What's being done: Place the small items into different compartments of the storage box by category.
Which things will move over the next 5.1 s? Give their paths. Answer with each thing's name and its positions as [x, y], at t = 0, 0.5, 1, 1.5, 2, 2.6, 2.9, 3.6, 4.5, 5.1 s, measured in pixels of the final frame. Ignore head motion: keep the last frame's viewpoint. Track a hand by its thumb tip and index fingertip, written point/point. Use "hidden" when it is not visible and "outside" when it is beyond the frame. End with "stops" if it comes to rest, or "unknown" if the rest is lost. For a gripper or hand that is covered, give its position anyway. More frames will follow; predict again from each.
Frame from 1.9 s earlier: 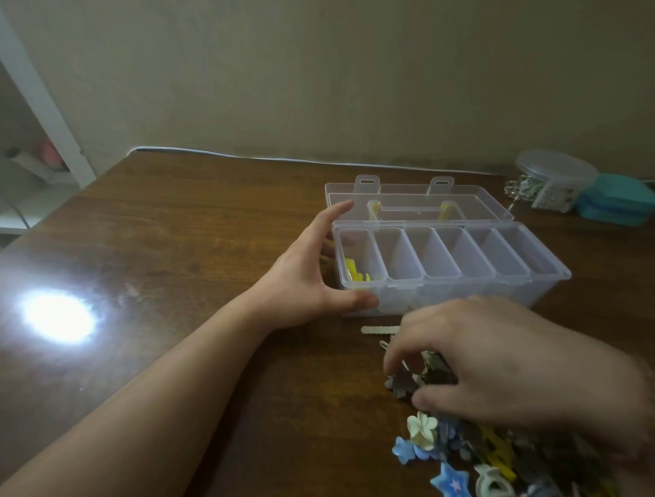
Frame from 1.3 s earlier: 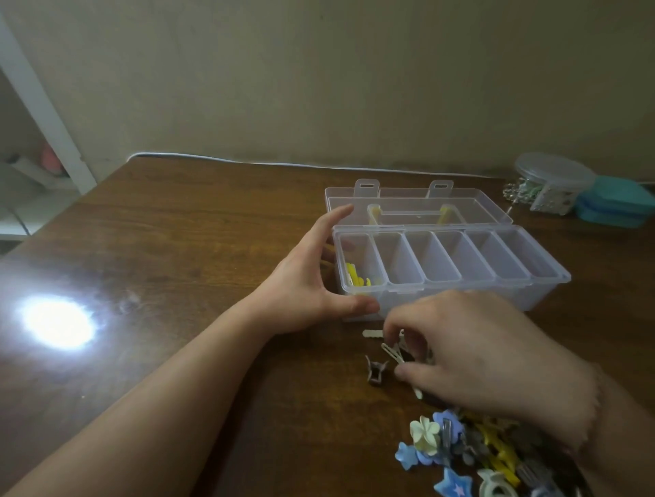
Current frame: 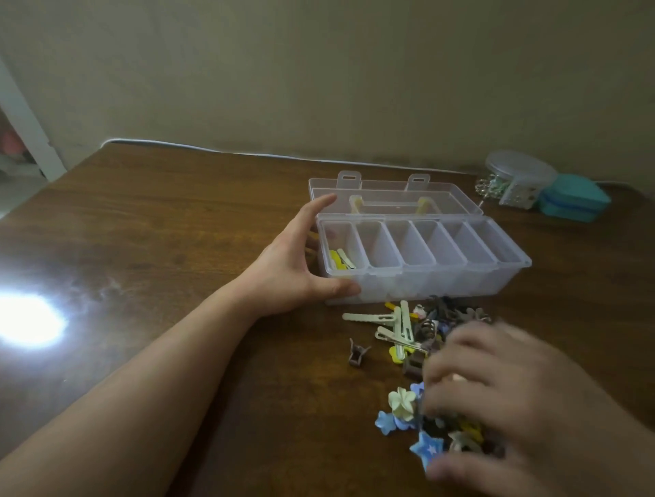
blue star hair clip: [427, 448] [395, 357] [369, 280] [335, 252] [335, 252] hidden hidden hidden hidden hidden
periwinkle flower hair clip: [419, 394] [419, 394] [419, 394] [418, 377] [417, 363] [336, 254] [336, 254] [336, 254] hidden hidden
cream clip with yellow ornament: [398, 339] [398, 339] [398, 339] [398, 339] [398, 339] [398, 339] [398, 339] [353, 224] [337, 252] hidden
cream clip with yellow flower: [398, 336] [398, 336] [398, 336] [398, 336] [398, 336] [398, 336] [398, 336] [398, 336] [390, 277] [386, 245]

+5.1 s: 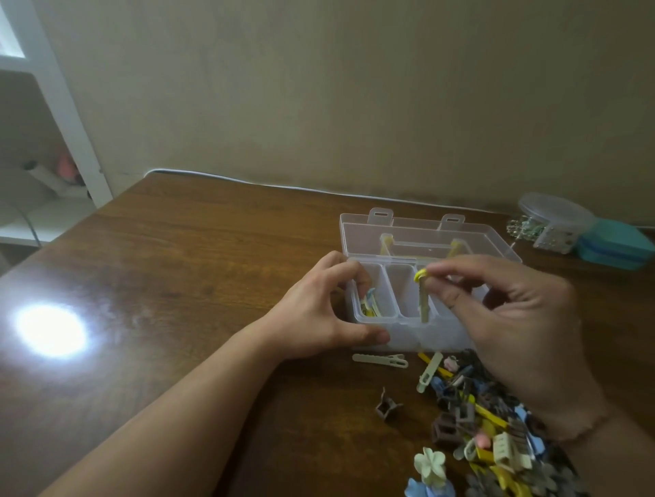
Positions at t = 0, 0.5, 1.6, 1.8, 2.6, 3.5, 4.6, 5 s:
cream clip with yellow flower: [423, 294] [403, 313] [403, 313] [403, 313] hidden hidden hidden hidden
cream alligator hair clip: [430, 372] [430, 372] [439, 300] [427, 316] [431, 287] [394, 321] stops
left hand: [387, 332]/[372, 296] [388, 328]/[368, 292] [383, 325]/[374, 269] [382, 326]/[373, 269] [383, 325]/[374, 268] stops
right hand: [432, 286]/[428, 266] [441, 347]/[428, 341] [459, 309]/[449, 292] [448, 321]/[437, 310] [441, 294]/[434, 278] [422, 336]/[419, 339] [441, 330]/[423, 316] [416, 370]/[397, 340]

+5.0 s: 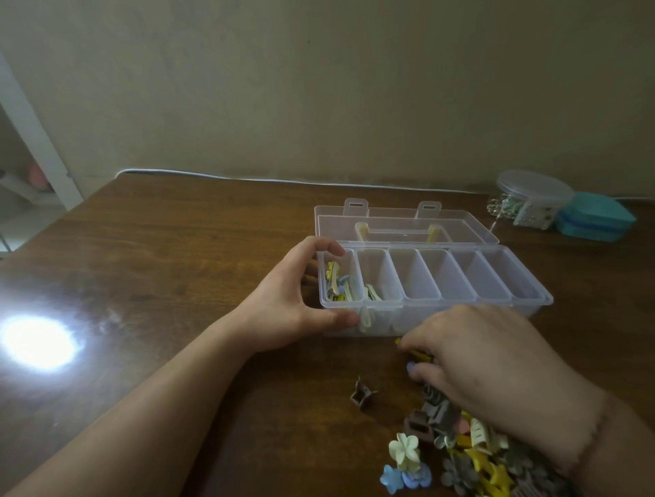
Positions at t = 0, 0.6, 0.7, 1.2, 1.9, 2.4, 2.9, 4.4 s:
blue snap hair clip: [412, 369] [405, 311] [410, 275] [379, 319] stops
yellow bar hair clip: [413, 351] [413, 351] [413, 351] [413, 351] [375, 377] [382, 394] hidden [374, 286]
right hand: [391, 356]/[372, 327] [414, 298]/[415, 289] [429, 263]/[431, 253] [390, 348]/[371, 323] [383, 399]/[347, 380] [388, 404]/[359, 376] [383, 400]/[364, 382] unknown

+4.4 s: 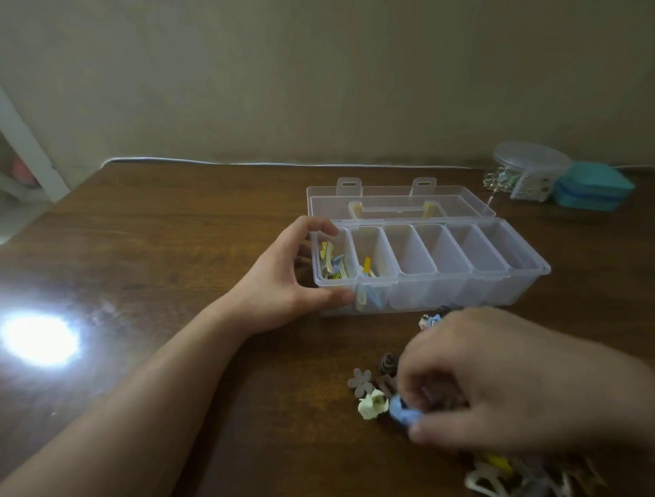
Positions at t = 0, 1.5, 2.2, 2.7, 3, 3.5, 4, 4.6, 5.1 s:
white and blue character hair clip: [430, 322] [421, 238] hidden hidden hidden hidden hidden hidden hidden
small pink and white hair clip: hidden [429, 323] [406, 310] [391, 302] [377, 261] [363, 269] [363, 269] hidden hidden
yellow oval hair clip: hidden [433, 364] [433, 364] [433, 364] [433, 364] [433, 364] [433, 364] [433, 364] [422, 350]

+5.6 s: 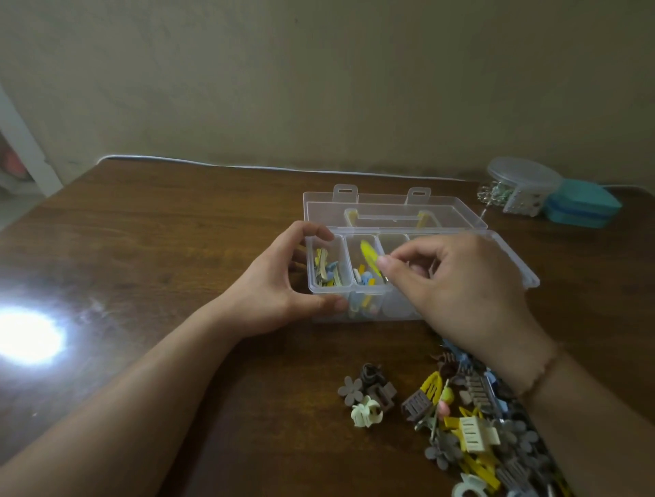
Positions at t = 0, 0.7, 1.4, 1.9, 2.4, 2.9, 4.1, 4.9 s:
yellow oval hair clip: [370, 257] [368, 276] stops
yellow triangular hair clip: [432, 386] [429, 390] [437, 251] hidden hidden hidden hidden hidden
hair clip with pink and yellow beads: [443, 409] [443, 409] [443, 409] [443, 409] [422, 309] [395, 268] hidden hidden
right hand: [380, 258]/[383, 272] [417, 413]/[398, 377] [435, 260]/[428, 254] [408, 389]/[410, 368] [430, 337]/[414, 299] [418, 292]/[415, 297] [432, 264]/[430, 266] [476, 448]/[415, 405]

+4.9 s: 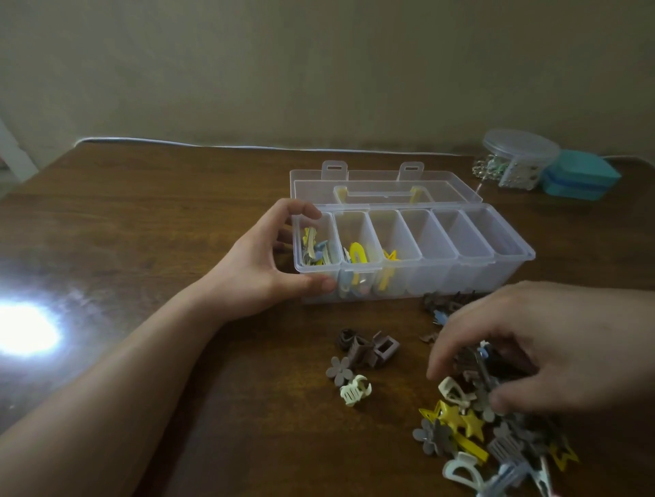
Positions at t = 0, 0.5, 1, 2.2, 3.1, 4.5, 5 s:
clear compartment storage box: [406, 245] [406, 245] [406, 245] [406, 245] [406, 245] hidden [397, 270]
yellow oval hair clip: [357, 254] [357, 254] [357, 254] [357, 254] [357, 254] hidden [344, 275]
yellow multi-star hair clip: [462, 420] [462, 420] [463, 393] [391, 277] [391, 277] hidden hidden
yellow open star hair clip: [457, 437] [457, 437] [457, 437] [457, 437] [424, 242] hidden [383, 278]
hair clip with pink and yellow beads: [545, 481] [545, 481] [545, 481] [545, 481] [545, 481] hidden [395, 268]
right hand: [467, 425]/[404, 384] [448, 464]/[394, 409] [439, 406]/[399, 369] [454, 472]/[394, 385] [421, 232]/[431, 228] unknown

